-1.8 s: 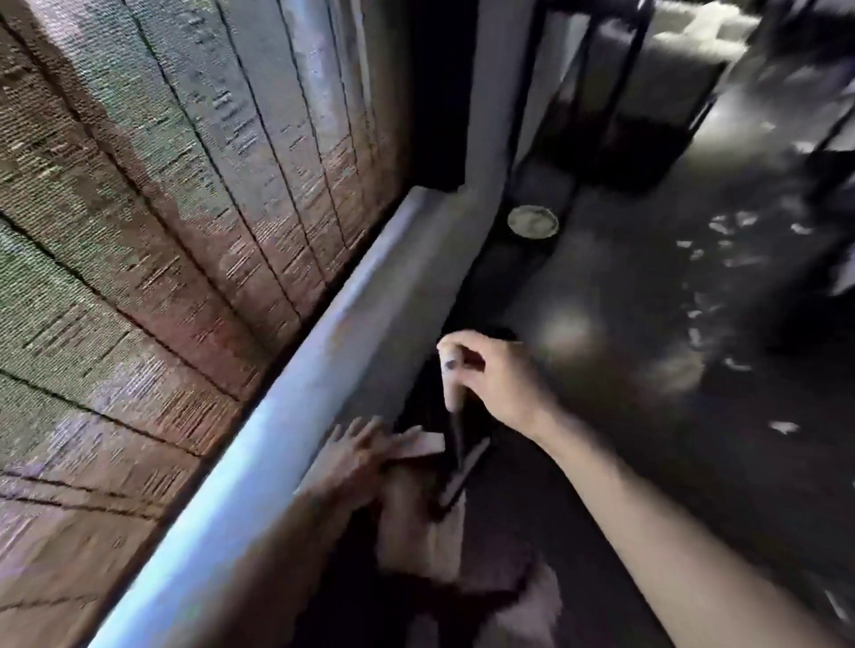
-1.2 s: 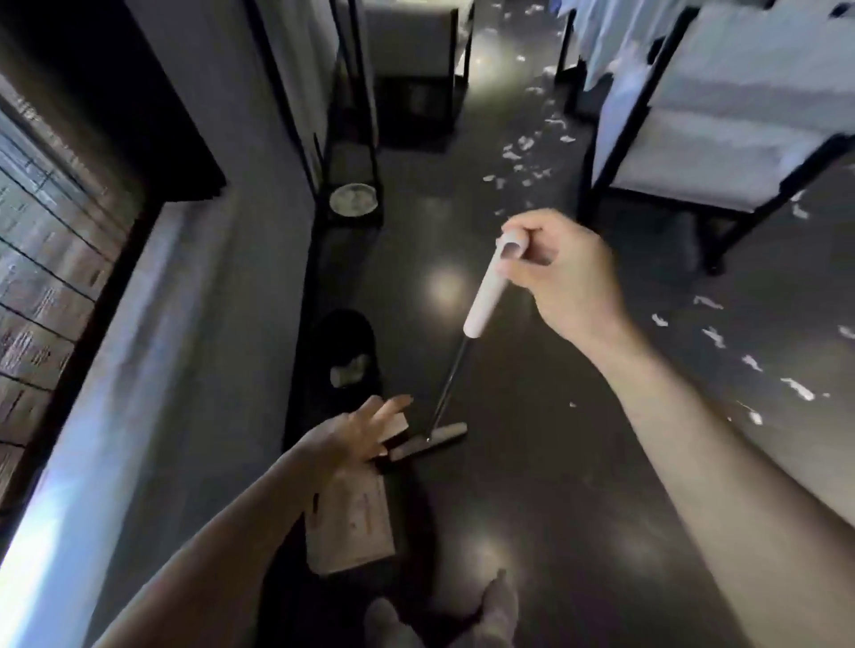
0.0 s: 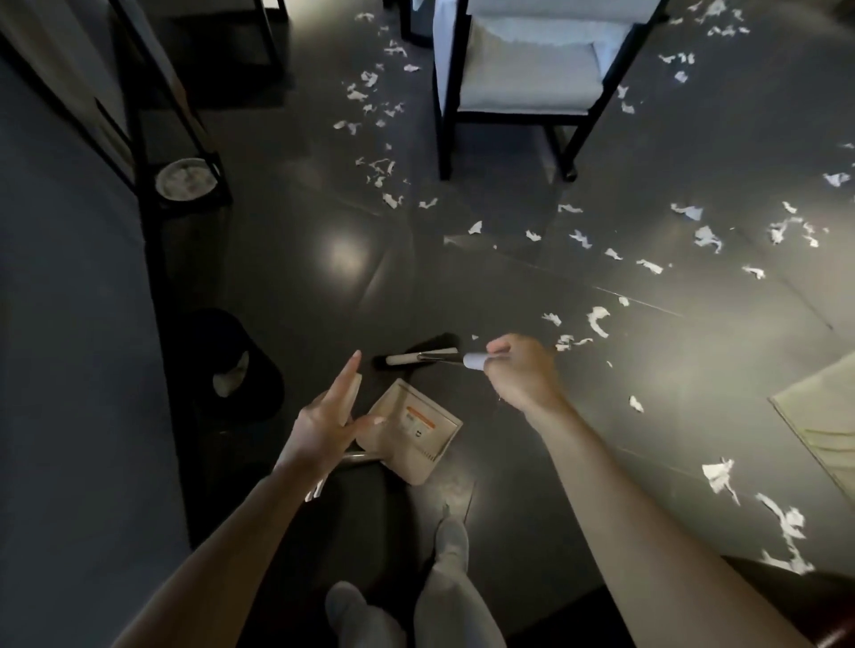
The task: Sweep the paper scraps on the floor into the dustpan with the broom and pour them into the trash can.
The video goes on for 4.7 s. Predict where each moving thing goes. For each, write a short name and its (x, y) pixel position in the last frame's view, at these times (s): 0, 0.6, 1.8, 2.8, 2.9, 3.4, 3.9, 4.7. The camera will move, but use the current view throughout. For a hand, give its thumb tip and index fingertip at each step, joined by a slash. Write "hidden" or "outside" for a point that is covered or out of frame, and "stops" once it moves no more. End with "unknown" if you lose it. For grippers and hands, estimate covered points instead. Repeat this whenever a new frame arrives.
broom with white grip and metal shaft: (452, 358) (440, 374) (630, 321) outside outside outside outside outside
beige long-handled dustpan: (410, 430) (403, 428) (563, 401) (852, 195) outside outside outside outside
left hand: (381, 414)/(355, 345) (376, 426)/(341, 360) (537, 335)/(550, 270) outside outside outside outside outside
right hand: (489, 360)/(484, 357) (475, 458)/(454, 436) (628, 425)/(628, 383) outside outside outside outside outside

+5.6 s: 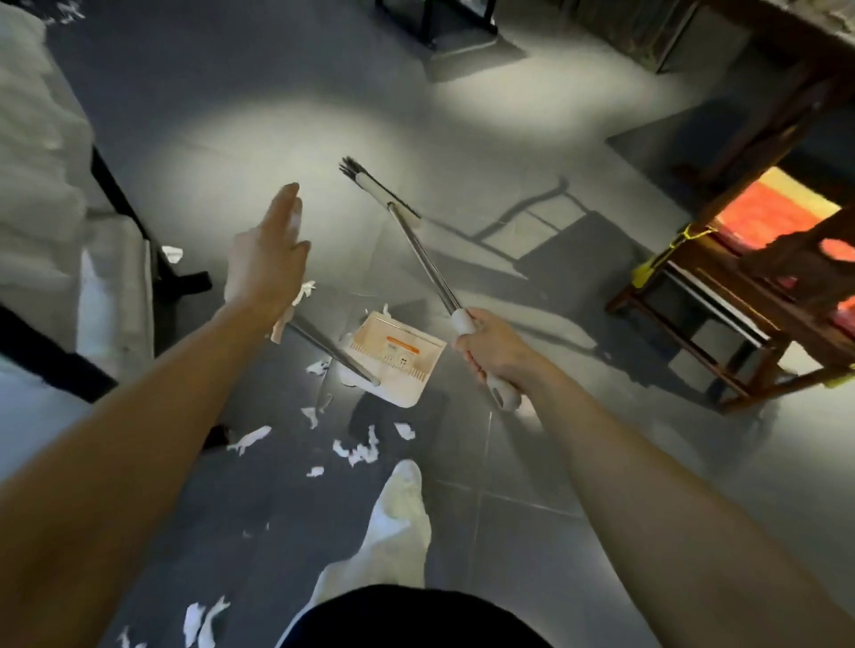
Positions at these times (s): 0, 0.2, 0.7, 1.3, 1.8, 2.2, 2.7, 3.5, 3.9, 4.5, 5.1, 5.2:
broom with white grip and metal shaft: (429, 265) (423, 160) outside outside outside outside outside outside outside outside outside outside
beige long-handled dustpan: (393, 358) (385, 232) (350, 47) outside outside outside outside outside outside outside outside outside
left hand: (300, 239)/(291, 184) (323, 139)/(315, 88) outside outside outside outside outside outside outside outside outside outside
right hand: (461, 343)/(455, 332) (454, 222)/(445, 216) (394, 35)/(387, 32) outside outside outside outside outside outside outside outside outside

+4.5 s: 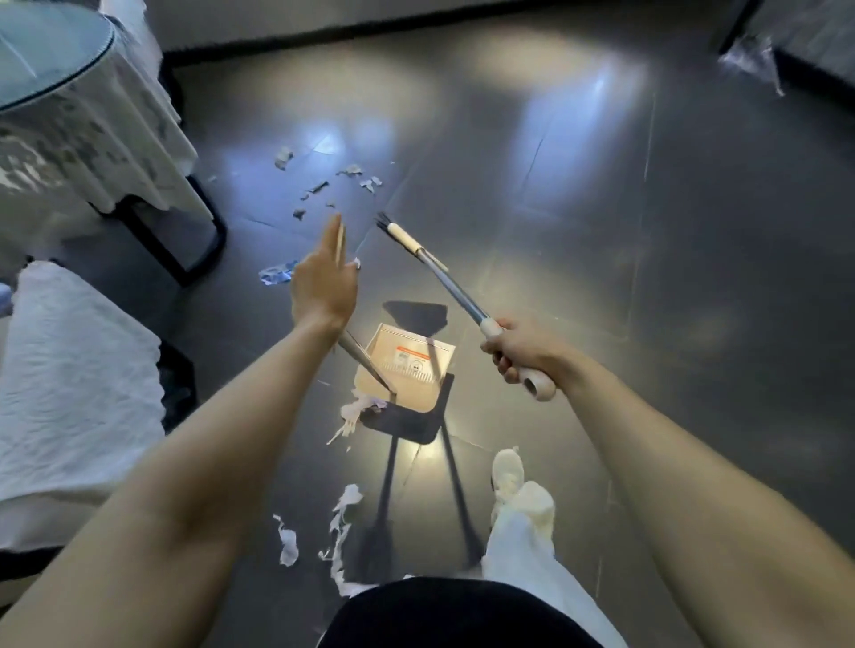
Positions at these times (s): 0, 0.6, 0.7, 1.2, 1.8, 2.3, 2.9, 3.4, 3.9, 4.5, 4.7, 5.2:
broom with white grip and metal shaft: (457, 291) (433, 74) (426, 53) (402, 17) (381, 29) (387, 22) (379, 4) (378, 18) (385, 41) (419, 20) (425, 12) (427, 31)
beige long-handled dustpan: (405, 367) (427, 122) (420, 99) (397, 53) (381, 43) (382, 37) (381, 35) (380, 33) (379, 34) (393, 30) (406, 24) (413, 19)
folded white paper scrap: (371, 183) (371, 183) (371, 183) (371, 183) (371, 183) (371, 183) (371, 183) (371, 183) (371, 183) (390, 76) (400, 22) (409, 17)
left hand: (354, 261)/(335, 210) (379, 70)/(363, 43) (375, 51)/(360, 26) (370, 39)/(354, 22) (360, 42)/(340, 30) (358, 33)/(340, 25) (359, 30)/(340, 23) (360, 27)/(341, 24) (358, 28)/(341, 24) (373, 18)/(359, 17) (384, 13)/(372, 10) (387, 4)/(376, 3)
right hand: (489, 343)/(479, 341) (464, 100)/(455, 100) (454, 77)/(447, 75) (426, 28)/(422, 29) (402, 32)/(401, 36) (405, 20)/(409, 25) (395, 13)/(396, 6) (402, 27)/(399, 32) (412, 38)/(404, 48) (454, 10)/(438, 20) (457, 9)/(443, 18) (450, 28)/(443, 39)

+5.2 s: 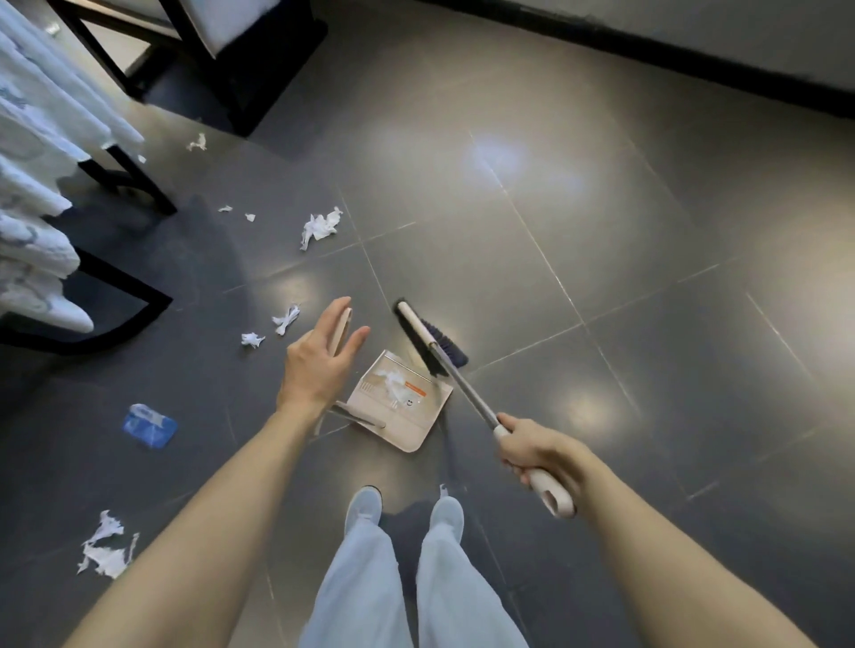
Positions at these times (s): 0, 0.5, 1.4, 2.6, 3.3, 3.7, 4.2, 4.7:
broom with white grip and metal shaft: (468, 387) (370, 370) (183, 354) (286, 105) (198, 34) (172, 72) (144, 2) outside
beige long-handled dustpan: (398, 401) (328, 428) (108, 392) (223, 142) (174, 102) (127, 78) (121, 54) outside
large crumpled white paper scrap: (319, 227) (319, 227) (319, 227) (319, 227) (164, 87) (118, 63) (115, 52) outside
twisted white paper strip: (285, 319) (285, 319) (274, 345) hidden hidden hidden hidden hidden
left hand: (362, 328)/(347, 299) (221, 386)/(212, 369) outside (139, 94)/(129, 98) (74, 61)/(67, 72) (51, 40)/(35, 49) (69, 32)/(30, 10) outside
right hand: (507, 444)/(488, 433) (434, 413)/(407, 399) (240, 367)/(241, 375) (325, 116)/(322, 126) (247, 44)/(238, 55) (215, 68)/(209, 83) outside/(188, 6) outside

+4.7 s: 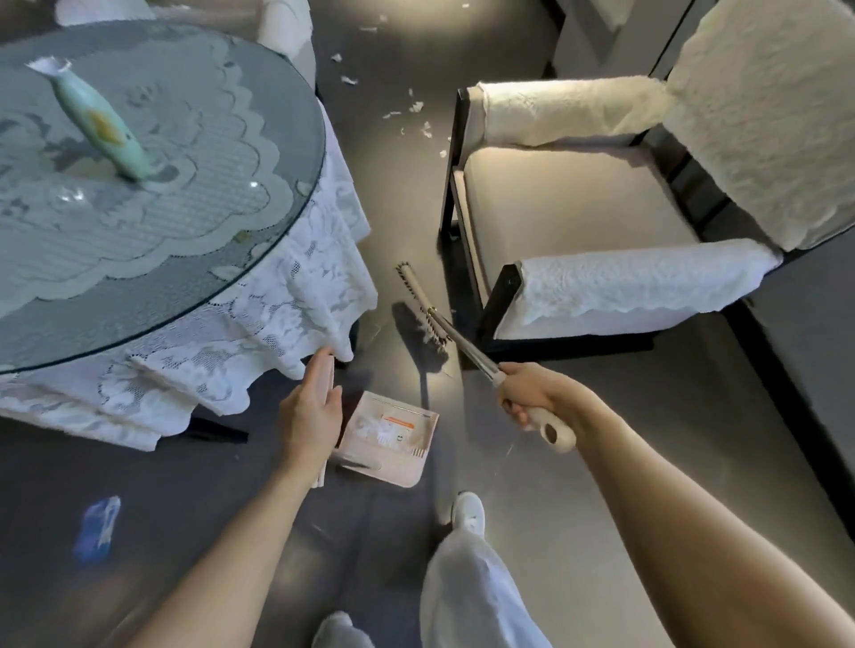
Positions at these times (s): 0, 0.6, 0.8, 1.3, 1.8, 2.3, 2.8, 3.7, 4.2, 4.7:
broom with white grip and metal shaft: (468, 346) (479, 313) (475, 351) (482, 448) (518, 547) (575, 543) outside outside outside hidden
beige long-handled dustpan: (389, 438) (427, 367) (426, 375) (407, 467) outside outside outside outside hidden hidden
large crumpled white paper scrap: (379, 430) (385, 412) (388, 410) (389, 428) (371, 505) (383, 530) (389, 542) outside outside outside
left hand: (334, 393)/(330, 350) (357, 331)/(351, 297) (367, 332)/(360, 299) (348, 434)/(346, 390) (319, 636)/(309, 588) outside/(352, 620) outside/(351, 596) outside unknown
right hand: (501, 396)/(486, 387) (510, 351)/(501, 346) (527, 387)/(505, 386) (558, 516)/(520, 464) (591, 623)/(554, 576) (628, 634)/(602, 584) outside outside outside unknown

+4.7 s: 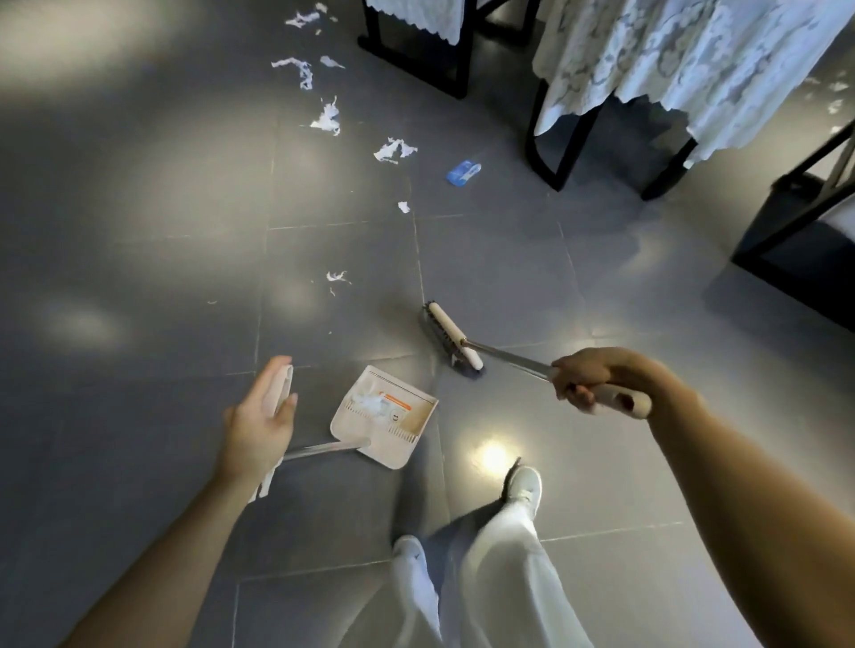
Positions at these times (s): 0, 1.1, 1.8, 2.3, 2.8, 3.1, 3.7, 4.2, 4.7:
broom with white grip and metal shaft: (512, 359) (454, 491) (302, 571) (246, 386) (289, 212) (274, 234) (163, 200) (64, 212) (39, 193)
beige long-handled dustpan: (385, 417) (366, 537) (231, 589) (205, 443) (226, 288) (228, 262) (146, 257) outside (7, 217)
large crumpled white paper scrap: (370, 404) (352, 525) (220, 574) hidden hidden hidden hidden hidden hidden
thin white paper shred: (337, 278) (337, 278) (337, 278) (337, 278) (337, 278) (250, 207) hidden hidden hidden
left hand: (288, 397)/(285, 364) (266, 490)/(265, 452) (150, 531)/(147, 497) (109, 409)/(103, 376) (150, 263)/(140, 238) (157, 235)/(148, 213) (59, 230)/(52, 208) outside outside
right hand: (559, 393)/(560, 390) (522, 564)/(497, 527) outside/(320, 622) (285, 439)/(278, 430) (309, 240)/(309, 241) (297, 260)/(296, 263) (200, 217)/(197, 222) (71, 240)/(87, 240) (59, 214)/(67, 211)

